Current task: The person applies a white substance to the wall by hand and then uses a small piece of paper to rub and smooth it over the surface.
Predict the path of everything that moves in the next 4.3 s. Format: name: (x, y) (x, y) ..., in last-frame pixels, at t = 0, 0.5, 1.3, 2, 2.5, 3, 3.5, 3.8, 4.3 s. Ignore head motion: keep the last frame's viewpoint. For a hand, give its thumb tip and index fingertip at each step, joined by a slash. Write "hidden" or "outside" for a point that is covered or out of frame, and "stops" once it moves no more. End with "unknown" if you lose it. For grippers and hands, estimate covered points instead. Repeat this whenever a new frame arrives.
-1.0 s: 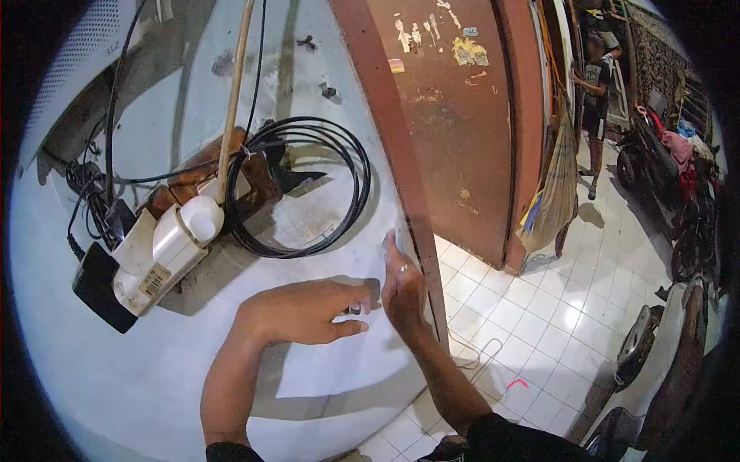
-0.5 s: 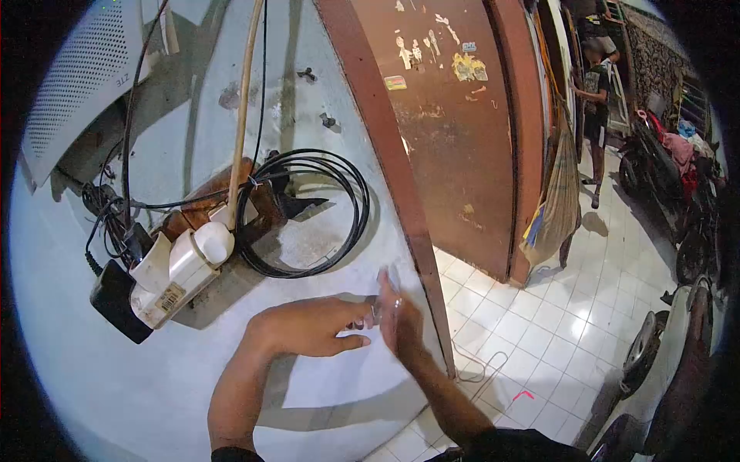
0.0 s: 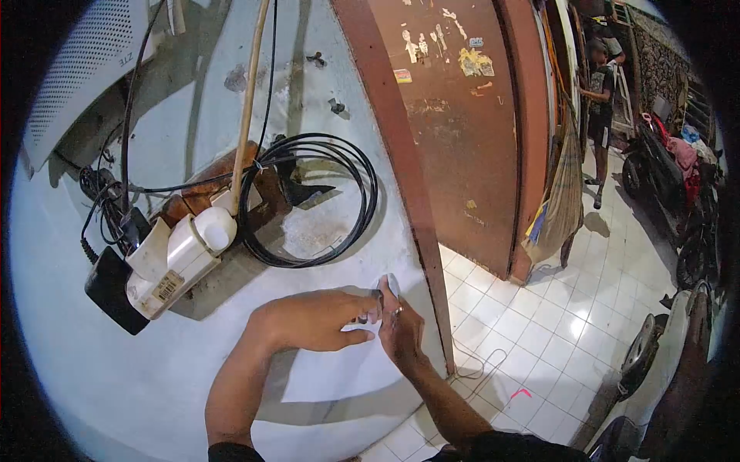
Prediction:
small piece of grey sandpaper: (391, 285) (396, 264) (391, 284) (396, 256) (387, 290) (387, 279) (388, 261) (384, 270) (384, 273)
right hand: (385, 310)/(385, 278) (385, 287)/(392, 255) (385, 296)/(389, 265) (389, 282)/(388, 257) (379, 305)/(379, 280) (377, 300)/(380, 272) (379, 287)/(380, 257) (375, 295)/(377, 264) (383, 298)/(377, 265)

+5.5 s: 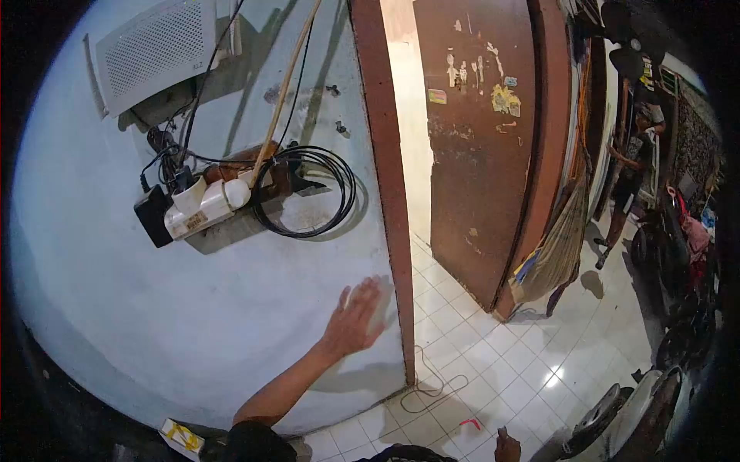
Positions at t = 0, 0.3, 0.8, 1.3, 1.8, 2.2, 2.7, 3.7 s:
small piece of grey sandpaper: (503, 432) (482, 384) (457, 399) (430, 342) (364, 268) (362, 282) (357, 300) (393, 328)
left hand: (374, 318)/(368, 284) (400, 353)/(412, 326) (308, 341)/(303, 324) (242, 338)/(224, 331) (245, 322)/(223, 309) (276, 334)/(263, 315) (324, 387)/(322, 370) (335, 430)/(338, 417)
right hand: (494, 440)/(499, 428) (480, 393)/(480, 388) (452, 408)/(454, 401) (425, 353)/(431, 350) (356, 276)/(373, 275) (351, 285)/(363, 288) (348, 304)/(360, 309) (386, 331)/(395, 337)

